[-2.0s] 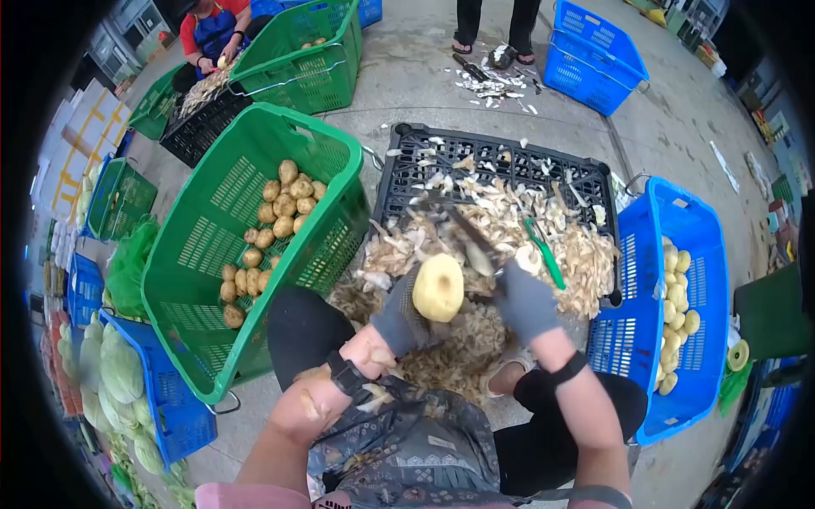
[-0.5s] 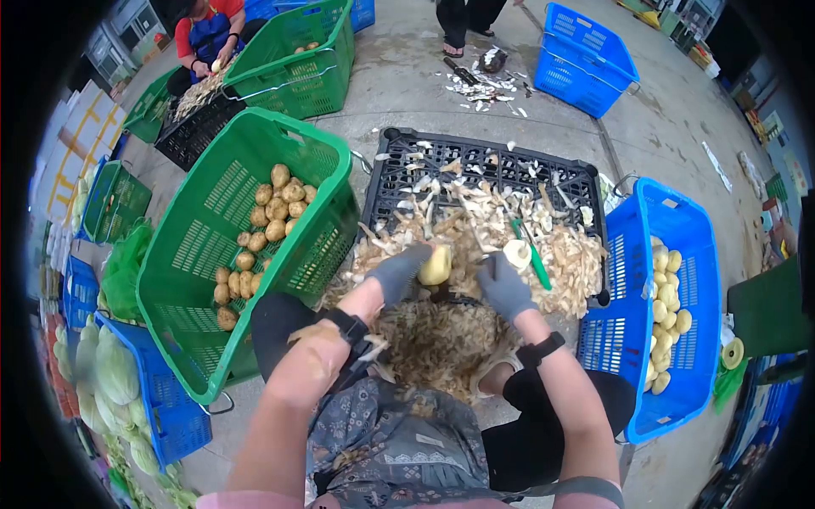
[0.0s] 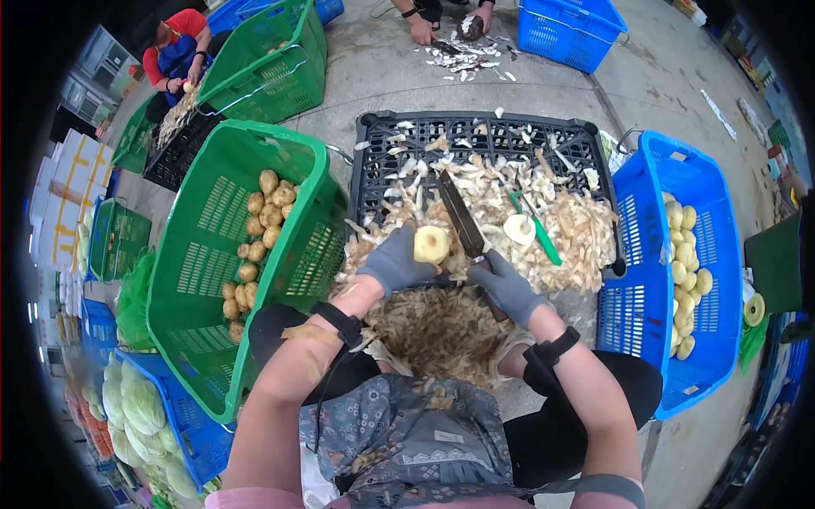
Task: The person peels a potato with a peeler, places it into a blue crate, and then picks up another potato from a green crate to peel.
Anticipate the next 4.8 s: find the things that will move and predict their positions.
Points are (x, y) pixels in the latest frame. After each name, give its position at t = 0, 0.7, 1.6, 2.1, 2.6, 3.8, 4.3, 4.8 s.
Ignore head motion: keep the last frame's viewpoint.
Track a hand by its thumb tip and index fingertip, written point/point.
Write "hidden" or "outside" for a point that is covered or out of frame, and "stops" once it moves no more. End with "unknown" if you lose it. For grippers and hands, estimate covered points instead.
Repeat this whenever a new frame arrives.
wide slotted peeling knife with wooden handle: (466, 229) (428, 249) (458, 223) (443, 237) (430, 251) (431, 241) (442, 220) (459, 231)
left hand: (436, 270)/(416, 235) (450, 271)/(438, 247) (444, 262)/(415, 237) (442, 269)/(412, 236) (436, 269)/(414, 238) (438, 265)/(415, 237) (440, 253)/(417, 226) (457, 267)/(441, 232)
right hand: (468, 270)/(473, 264) (459, 286)/(466, 273) (449, 266)/(452, 264) (454, 282)/(460, 270) (452, 288)/(460, 276) (454, 284)/(465, 273) (450, 272)/(464, 268) (457, 287)/(462, 281)

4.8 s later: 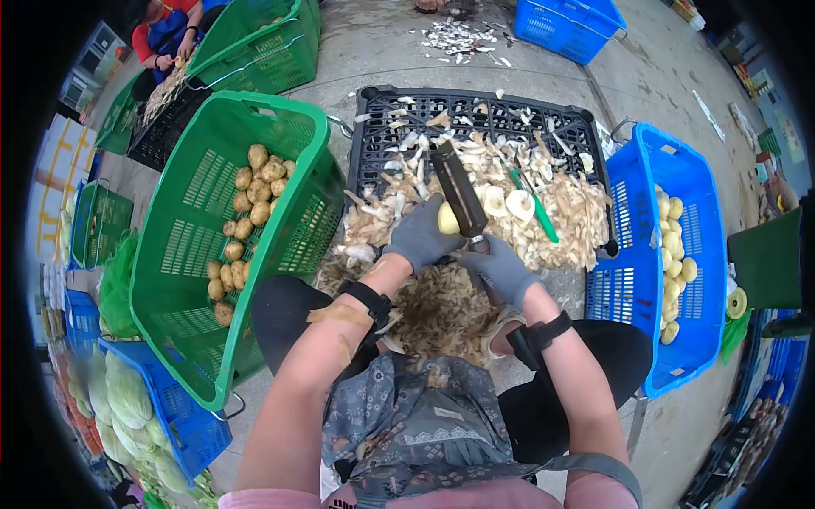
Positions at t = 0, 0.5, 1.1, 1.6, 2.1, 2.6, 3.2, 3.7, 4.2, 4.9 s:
peeled yellow potato: (448, 218) (445, 230) (436, 234) (434, 233) (437, 233) (443, 231) (440, 248) (423, 228) (418, 239) (418, 221)
wide slotted peeling knife with wooden handle: (465, 204) (470, 214) (455, 210) (457, 214) (458, 215) (485, 196) (467, 180) (451, 219) (422, 208) (416, 236)
left hand: (461, 240)/(444, 205) (453, 252)/(436, 211) (454, 252)/(438, 210) (452, 252)/(433, 208) (450, 249)/(430, 210) (460, 256)/(441, 206) (428, 214)/(456, 225) (409, 198)/(430, 209) (425, 259)/(418, 210) (433, 244)/(423, 211)
right hand: (462, 259)/(466, 254) (473, 253)/(477, 243) (457, 254)/(460, 245) (451, 254)/(450, 258) (453, 248)/(457, 253) (473, 237)/(475, 228) (467, 237)/(473, 225) (465, 258)/(482, 246) (435, 254)/(447, 245) (448, 268)/(454, 251)

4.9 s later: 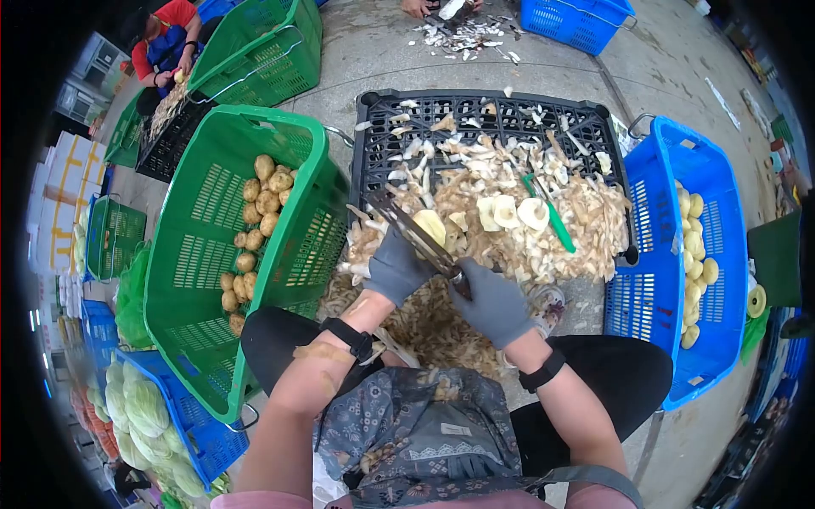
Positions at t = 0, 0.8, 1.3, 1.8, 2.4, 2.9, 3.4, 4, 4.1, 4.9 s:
peeled yellow potato: (428, 230) (447, 241) (443, 237) (442, 236) (443, 238) (474, 277) (528, 367) hidden hidden hidden
wide slotted peeling knife with wooden handle: (427, 246) (451, 231) (464, 223) (438, 238) (478, 226) (466, 219) stops
left hand: (440, 258)/(429, 225) (451, 263)/(431, 223) (448, 261)/(426, 220) (448, 263)/(419, 219) (446, 270)/(425, 222) (458, 299)/(449, 238) (491, 365)/(495, 287) outside/(650, 497) outside unknown
right hand: (455, 288)/(461, 269) (460, 283)/(472, 267) (472, 272)/(478, 262) (460, 279)/(466, 268) (482, 264)/(495, 250) (462, 275)/(467, 235) (552, 317)/(555, 275) (759, 321)/(740, 305) (759, 340)/(751, 334) unknown

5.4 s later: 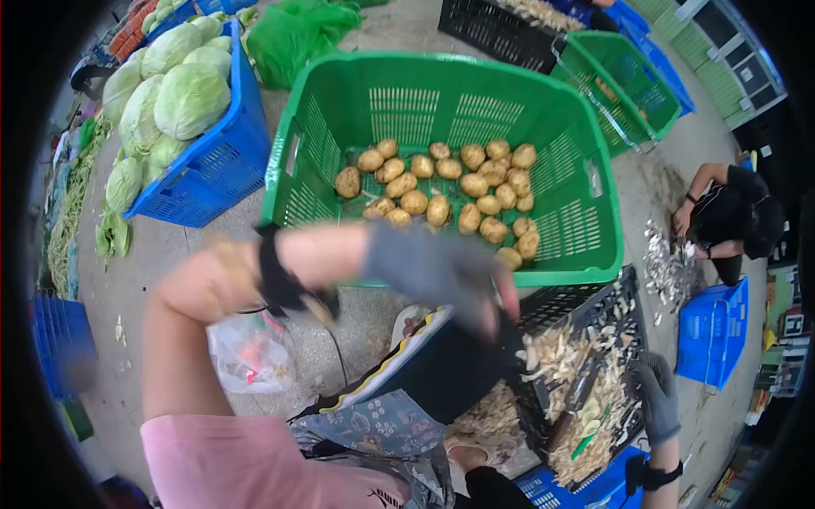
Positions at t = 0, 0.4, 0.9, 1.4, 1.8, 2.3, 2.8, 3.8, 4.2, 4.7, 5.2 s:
wide slotted peeling knife with wooden handle: (576, 397) (576, 397) (576, 397) (576, 397) (592, 396) (609, 460) stops
green peeler: (586, 442) (586, 442) (586, 442) (586, 442) (586, 442) (597, 430) (615, 417) (602, 387) (591, 447) (598, 426) (579, 411)
large brown-skinned potato: hidden (352, 246) (355, 248) (530, 204) (620, 403) (613, 419) (602, 424) (598, 419) (593, 428) (585, 442) (570, 412)
left hand: (476, 328)/(494, 316) (377, 192)/(379, 183) (357, 264)/(348, 246) (515, 171)/(519, 190) (618, 364)/(609, 366) (609, 391)/(603, 388) (603, 394)/(595, 392) (608, 392)/(600, 389) (601, 395)/(598, 401) (595, 419)/(589, 415) (547, 413)/(564, 380)
right hand: (645, 368)/(640, 355) (526, 267)/(532, 256) (528, 266)/(536, 260) (611, 397)/(609, 401) (571, 437)/(583, 435) (590, 442)/(602, 442) (606, 427)/(610, 425) (588, 401)/(590, 393) (574, 464)/(574, 450) (570, 444)/(577, 432) (566, 428)/(563, 419)

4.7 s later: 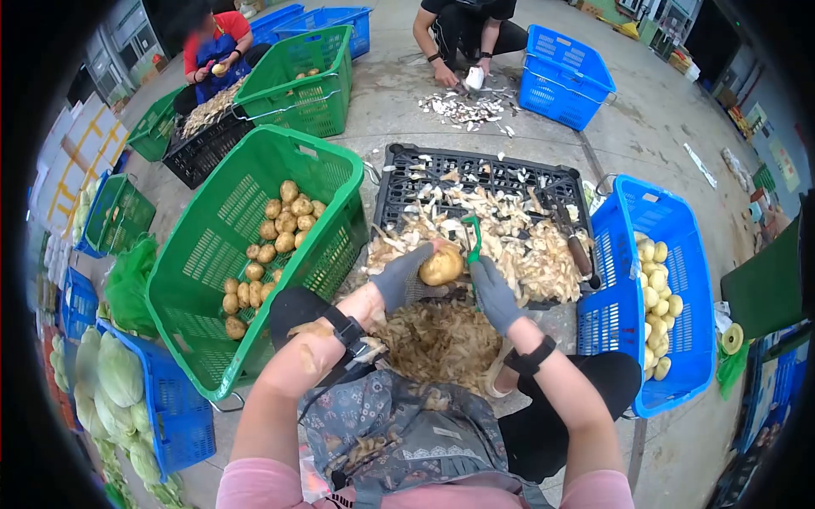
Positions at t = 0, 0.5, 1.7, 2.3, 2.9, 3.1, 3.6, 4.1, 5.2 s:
green peeler: (474, 241) (464, 253) (483, 252) (515, 230) (452, 275) (454, 270) (444, 284) (454, 274) (449, 290)
large brown-skinned potato: (441, 265) (427, 267) (431, 256) (471, 262) (445, 262) stops
left hand: (436, 243)/(447, 247) (436, 285)/(420, 255) (438, 280)/(429, 240) (452, 251)/(464, 238) (427, 240)/(453, 247) stops
right hand: (472, 277)/(472, 264) (466, 273)/(467, 271) (478, 273)/(482, 270) (494, 265)/(493, 256) (484, 278)/(485, 269) (489, 273)/(493, 268) (472, 292)/(475, 277) (491, 275)/(495, 270) (477, 294)/(482, 278)

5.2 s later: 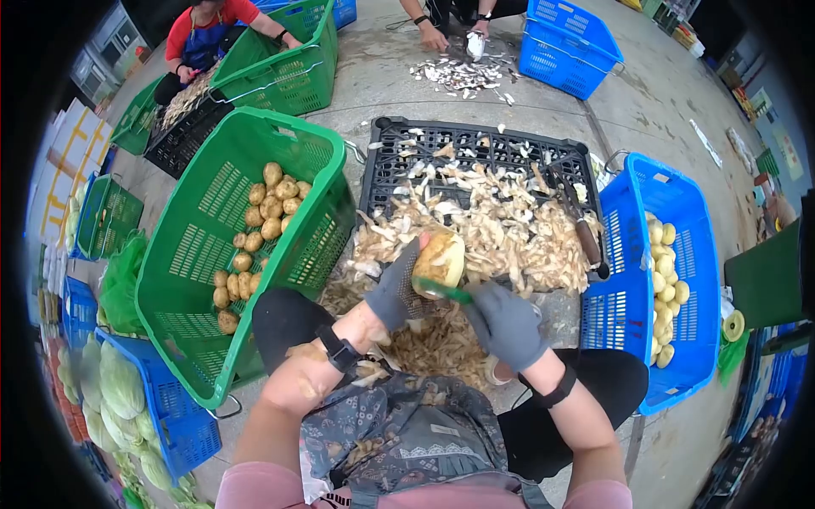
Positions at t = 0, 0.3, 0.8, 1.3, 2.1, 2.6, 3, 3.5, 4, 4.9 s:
green peeler: (444, 291) (466, 260) (493, 237) (483, 250) (449, 290) (477, 272) (491, 237) (499, 240) (441, 292) (504, 238)
large brown-skinned potato: (438, 263) (436, 270) (445, 284) (435, 267) (441, 268) (435, 266) (437, 279) (441, 282) (439, 272) (437, 284)
left hand: (420, 238)/(449, 245) (419, 242)/(449, 250) (432, 251)/(456, 254) (419, 238)/(453, 254) (420, 243)/(450, 251) (412, 240)/(447, 248) (415, 244)/(452, 258) (428, 252)/(456, 260) (419, 241)/(450, 251) (417, 246)/(450, 258)
right hand: (476, 301)/(481, 282) (476, 296)/(478, 279) (501, 275)/(502, 270) (495, 278)/(497, 267) (475, 302)/(479, 292) (486, 282)/(492, 275) (490, 278)/(498, 275) (501, 277)/(508, 267) (471, 299)/(474, 288) (508, 267)/(513, 270)

